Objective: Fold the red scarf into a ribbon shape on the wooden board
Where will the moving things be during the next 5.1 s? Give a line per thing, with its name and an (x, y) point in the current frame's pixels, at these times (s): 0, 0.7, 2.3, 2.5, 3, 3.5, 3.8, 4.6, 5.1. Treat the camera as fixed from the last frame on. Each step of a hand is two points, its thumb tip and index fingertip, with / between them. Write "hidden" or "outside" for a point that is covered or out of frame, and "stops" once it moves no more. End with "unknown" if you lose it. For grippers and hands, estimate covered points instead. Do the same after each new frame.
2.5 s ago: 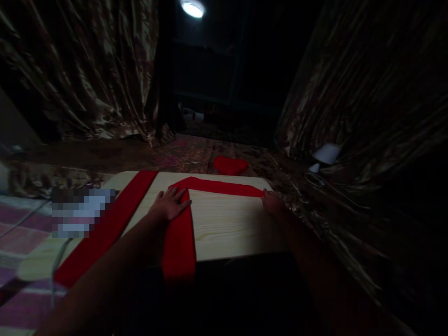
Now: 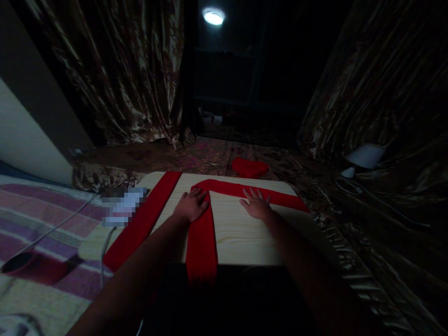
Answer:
left hand: (207, 202)/(207, 192) (205, 199)/(203, 189) (215, 195)/(213, 183) stops
right hand: (240, 200)/(244, 190) (239, 197)/(243, 187) (276, 196)/(281, 188) (267, 187)/(264, 182) (252, 181)/(247, 179) (257, 181)/(251, 176) (255, 180)/(250, 180) (262, 176)/(259, 173) (269, 189)/(266, 187)

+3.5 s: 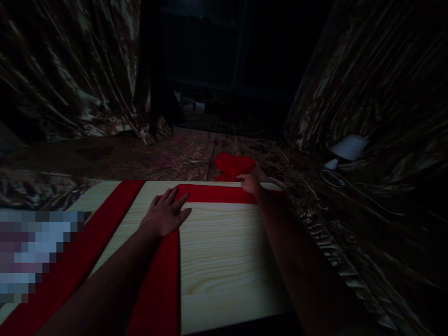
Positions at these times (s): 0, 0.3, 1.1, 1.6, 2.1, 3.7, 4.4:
red fringed scarf: (214, 193) (214, 194) (214, 193) (216, 194) (219, 194) (231, 188) (239, 201)
right hand: (243, 184)/(236, 178) (240, 183)/(234, 183) (248, 177)/(245, 174) (257, 194)/(253, 192) (269, 211)/(259, 207) (308, 197)/(312, 179) (300, 198)/(289, 177)

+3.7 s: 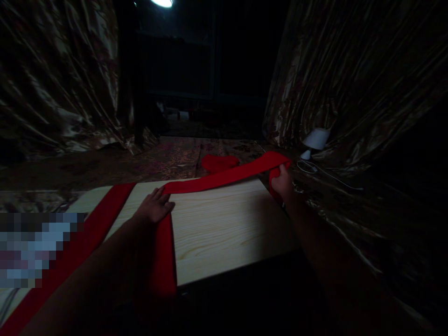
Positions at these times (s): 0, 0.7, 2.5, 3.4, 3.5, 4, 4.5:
red fringed scarf: (214, 180) (219, 187) (215, 196) (212, 192) (213, 192) (207, 206) (215, 202)
right hand: (275, 177)/(277, 163) (265, 177)/(256, 162) (210, 205)/(207, 204) (224, 183)/(221, 181) (224, 183)/(223, 182) (209, 191)/(209, 188) (207, 257)/(193, 240)

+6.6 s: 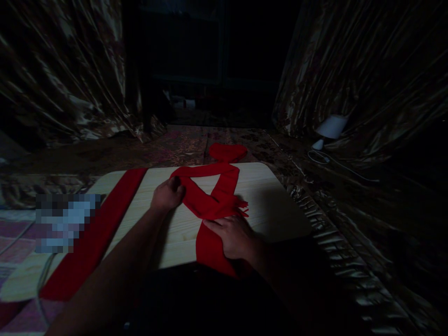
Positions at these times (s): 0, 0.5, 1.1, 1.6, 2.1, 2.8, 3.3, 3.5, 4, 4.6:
red fringed scarf: (222, 191) (211, 193) (208, 194) (207, 195) (205, 197) (206, 196) (205, 197) (205, 198) (199, 201) (204, 200)
left hand: (183, 186)/(178, 181) (169, 185)/(167, 183) (193, 211)/(195, 197) (196, 213)/(195, 197) (197, 213)/(195, 197) (199, 231)/(201, 201) (200, 226)/(196, 197) (196, 216)/(193, 195) (196, 217)/(189, 192) (197, 217)/(190, 197)
right hand: (219, 243)/(203, 222) (195, 236)/(193, 217) (203, 235)/(198, 228) (211, 224)/(211, 202) (219, 222)/(209, 207) (215, 216)/(211, 217) (212, 216)/(210, 207) (205, 206)/(207, 194) (195, 198)/(191, 189) (214, 204)/(217, 202)

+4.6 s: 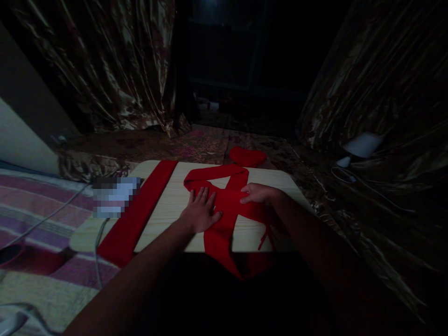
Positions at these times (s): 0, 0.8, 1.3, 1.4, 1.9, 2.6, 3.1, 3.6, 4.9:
red fringed scarf: (229, 199) (227, 195) (233, 188) (233, 187) (233, 196) (234, 200) stops
left hand: (221, 213)/(215, 193) (212, 198)/(208, 187) unknown
right hand: (239, 204)/(241, 203) (223, 210)/(222, 194) (218, 206)/(221, 191) (217, 206)/(220, 190) (240, 180)/(235, 178) (237, 191)/(240, 185) (231, 254)/(237, 255) (246, 249)/(244, 251) (257, 264)/(231, 241)

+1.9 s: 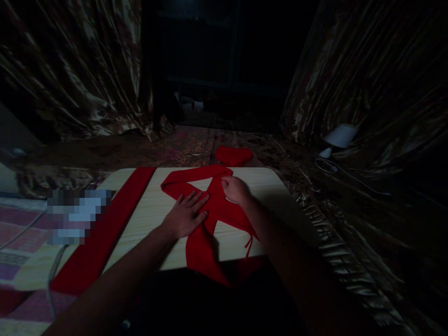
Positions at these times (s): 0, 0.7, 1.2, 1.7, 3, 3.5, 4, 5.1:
red fringed scarf: (216, 200) (217, 204) (217, 210) (216, 205) (214, 210) (219, 206) stops
left hand: (206, 213)/(208, 197) (203, 213)/(212, 201) (203, 212)/(211, 199) (202, 206)/(202, 195) (208, 219)/(208, 224) (208, 213)/(200, 223) (206, 213)/(203, 216) (207, 216)/(216, 212)
right hand: (222, 183)/(218, 180) (219, 194)/(223, 187) (212, 266)/(219, 266) (228, 259)/(226, 261) (231, 282)/(209, 253) (299, 148)/(274, 143) unknown

